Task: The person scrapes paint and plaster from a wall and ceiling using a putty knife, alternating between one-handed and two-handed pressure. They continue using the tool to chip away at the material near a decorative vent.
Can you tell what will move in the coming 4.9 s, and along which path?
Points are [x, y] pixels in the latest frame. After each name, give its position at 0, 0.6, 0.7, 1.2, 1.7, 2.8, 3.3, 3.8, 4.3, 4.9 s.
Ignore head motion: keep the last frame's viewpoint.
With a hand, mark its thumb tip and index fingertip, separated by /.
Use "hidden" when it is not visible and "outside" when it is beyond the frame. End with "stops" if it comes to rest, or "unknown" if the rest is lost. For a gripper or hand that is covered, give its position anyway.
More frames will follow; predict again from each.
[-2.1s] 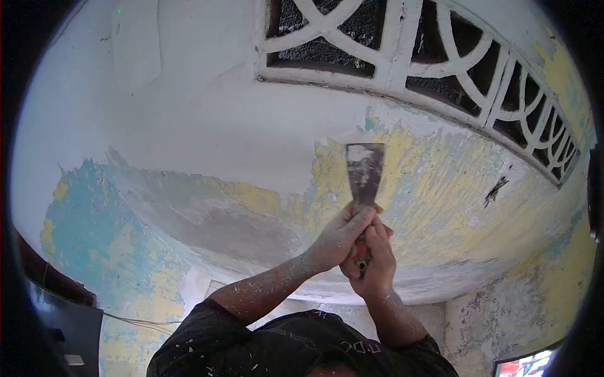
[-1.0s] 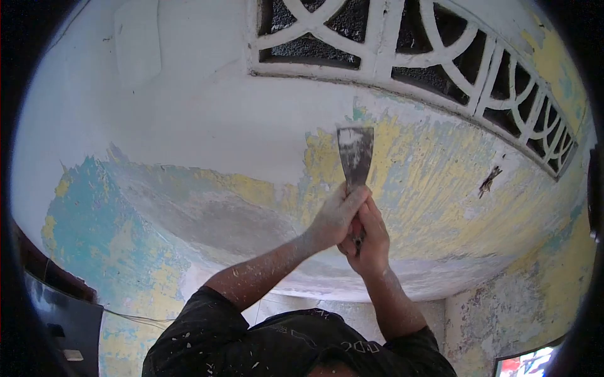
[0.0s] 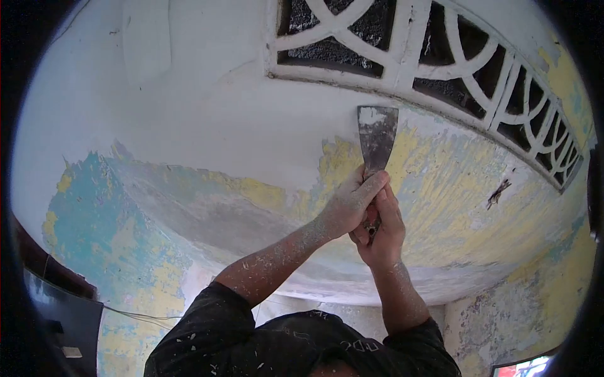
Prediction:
metal putty knife with red handle: [376, 160] [353, 183] [352, 185] [349, 195] [336, 167] [388, 146] [406, 136] [391, 142] [410, 147] [358, 143]
left hand: [382, 181]/[382, 193] [357, 227]/[362, 201] [353, 225]/[362, 204] [344, 227]/[356, 210] [335, 213]/[346, 195] [440, 232]/[456, 196] [478, 210]/[462, 179] [468, 209]/[456, 175] [481, 211]/[469, 180] [438, 196]/[427, 173]
right hand: [388, 194]/[370, 186] [353, 219]/[346, 203] [358, 220]/[347, 204] [348, 222]/[343, 204] [347, 207]/[335, 195] [438, 204]/[423, 189] [509, 219]/[480, 190] [508, 204]/[479, 209] [514, 209]/[489, 212] [478, 192]/[448, 196]

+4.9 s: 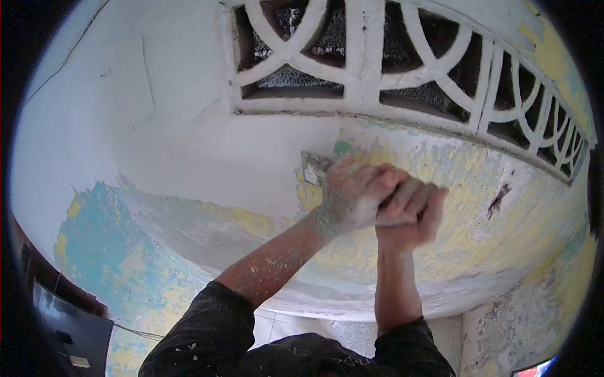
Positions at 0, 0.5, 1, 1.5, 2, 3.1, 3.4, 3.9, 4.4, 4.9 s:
metal putty knife with red handle: [321, 171] [379, 166] [349, 151] [358, 154] [370, 148] [329, 140] [372, 144] [309, 148] [367, 158] [315, 154]
left hand: [415, 218]/[400, 194] [458, 233]/[440, 198] [442, 227]/[421, 188] [457, 232]/[429, 191] [449, 226]/[432, 183] [440, 231]/[415, 178] [454, 227]/[432, 183] [416, 192]/[389, 171] [451, 240]/[428, 201] [419, 198]/[398, 180]
right hand: [460, 209]/[424, 218] [502, 227]/[468, 238] [478, 198]/[441, 206] [505, 213]/[466, 223] [492, 204]/[448, 201] [482, 201]/[440, 191] [517, 226]/[473, 223] [469, 182]/[425, 192] [499, 240]/[462, 222] [470, 210]/[422, 193]

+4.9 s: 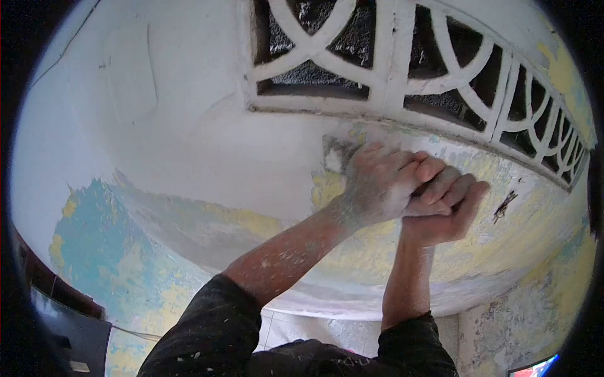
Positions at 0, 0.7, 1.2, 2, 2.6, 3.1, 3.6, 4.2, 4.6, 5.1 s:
metal putty knife with red handle: [343, 158] [340, 156] [337, 163] [365, 169] [389, 178] [343, 184] [370, 178] [326, 188] [349, 182] [335, 176]
left hand: [442, 206]/[423, 187] [433, 214]/[422, 187] [431, 225]/[402, 187] [423, 230]/[426, 216] [444, 238]/[436, 216] [425, 230]/[410, 211] [425, 234]/[417, 216] [394, 228]/[390, 212] [412, 237]/[403, 219] [405, 232]/[402, 215]
right hand: [496, 222]/[452, 204] [496, 208]/[457, 223] [487, 199]/[451, 218] [515, 255]/[477, 266] [522, 249]/[488, 259] [495, 230]/[459, 247] [508, 246]/[471, 256] [473, 231]/[434, 244] [494, 258]/[453, 263] [491, 248]/[447, 257]

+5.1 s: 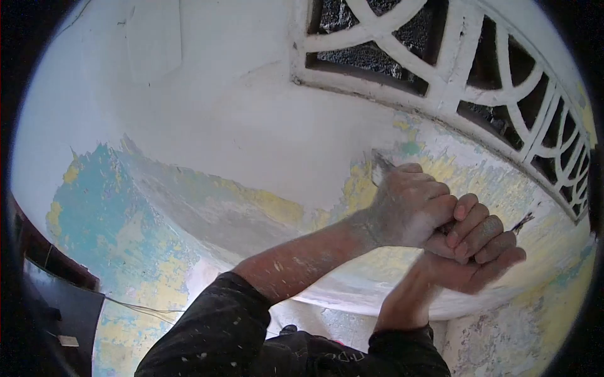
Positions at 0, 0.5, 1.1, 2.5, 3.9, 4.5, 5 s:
metal putty knife with red handle: [384, 171] [397, 183] [429, 179] [419, 174] [351, 171] [449, 184] [409, 162]
left hand: [442, 239]/[445, 223] [444, 247]/[447, 228] [480, 253]/[472, 226] [466, 244]/[464, 225] [430, 231]/[412, 208] [484, 256]/[485, 239] [482, 241]/[469, 208]
right hand: [522, 268]/[486, 272] [530, 275]/[493, 278] [537, 270]/[510, 275] [535, 281]/[510, 277] [502, 240]/[465, 243] [547, 297]/[522, 295] [541, 272]/[516, 272]

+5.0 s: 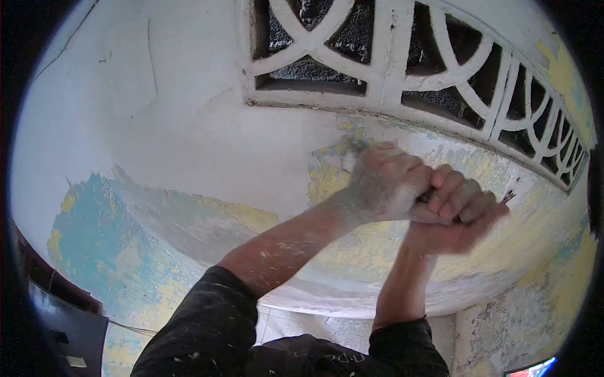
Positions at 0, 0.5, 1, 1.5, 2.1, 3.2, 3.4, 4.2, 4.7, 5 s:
metal putty knife with red handle: [355, 158] [360, 163] [378, 158] [318, 158] [369, 160] [356, 159] [316, 161] [352, 160] [320, 161] [346, 159]
left hand: [446, 224]/[425, 194] [439, 222]/[418, 198] [442, 230]/[427, 198] [413, 212]/[393, 187] [435, 231]/[419, 203] [421, 220]/[405, 205] [396, 207]/[378, 192] [425, 220]/[406, 202] [394, 220]/[378, 196] [403, 223]/[384, 202]
right hand: [521, 246]/[488, 250] [515, 231]/[473, 236] [527, 253]/[485, 255] [495, 219]/[454, 230] [523, 260]/[479, 258] [515, 263]/[466, 261] [491, 227]/[435, 231] [516, 251]/[466, 250] [490, 250]/[438, 247] [488, 244]/[435, 244]

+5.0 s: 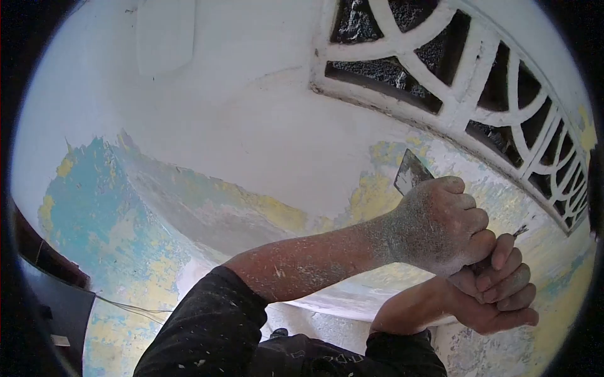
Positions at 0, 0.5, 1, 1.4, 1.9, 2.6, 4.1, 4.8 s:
metal putty knife with red handle: [414, 177] [374, 170] [372, 173] [380, 177] [384, 178] [389, 168] [368, 153] [426, 160]
left hand: [452, 248]/[444, 227] [431, 238]/[424, 215] [421, 239]/[408, 225] [435, 235]/[413, 225] [436, 236]/[413, 226] [443, 240]/[427, 226] [453, 197]/[434, 190] [489, 209]/[471, 200]
right hand: [521, 278]/[487, 274] [512, 268]/[473, 265] [444, 267]/[449, 246] unknown

